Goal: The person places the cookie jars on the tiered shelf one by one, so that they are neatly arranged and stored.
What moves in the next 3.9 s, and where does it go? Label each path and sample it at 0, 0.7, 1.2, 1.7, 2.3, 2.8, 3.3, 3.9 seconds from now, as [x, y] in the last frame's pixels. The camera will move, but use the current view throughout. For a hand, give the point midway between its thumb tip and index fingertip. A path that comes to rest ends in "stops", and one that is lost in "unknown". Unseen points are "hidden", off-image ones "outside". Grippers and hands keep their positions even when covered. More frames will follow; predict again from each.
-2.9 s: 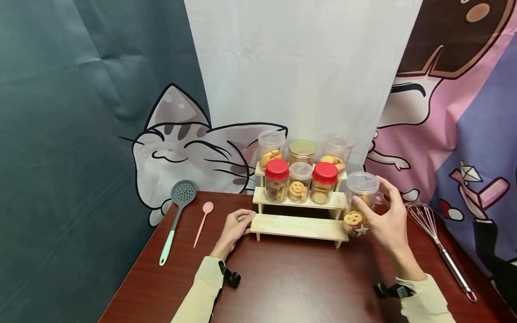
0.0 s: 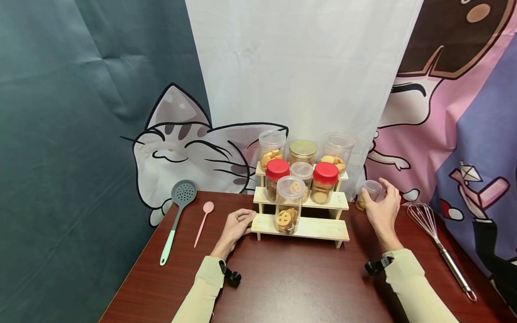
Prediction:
small clear cookie jar: [368, 195] [368, 195] [368, 197] [369, 200] [343, 210] [319, 215] [315, 213] [314, 212]
right hand: [372, 185] [373, 189] [375, 189] [374, 191] [345, 202] [321, 207] stops

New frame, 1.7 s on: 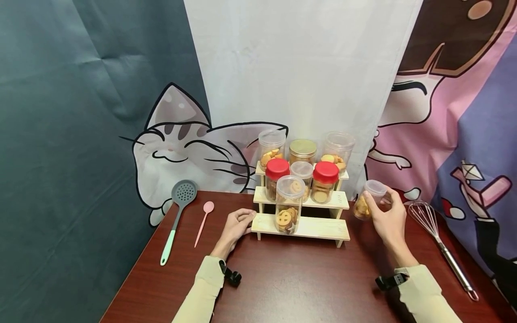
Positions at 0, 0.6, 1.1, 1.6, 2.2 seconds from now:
small clear cookie jar: [369, 199] [343, 209] [319, 214] [315, 213] [314, 212]
right hand: [374, 191] [345, 201] [321, 206] stops

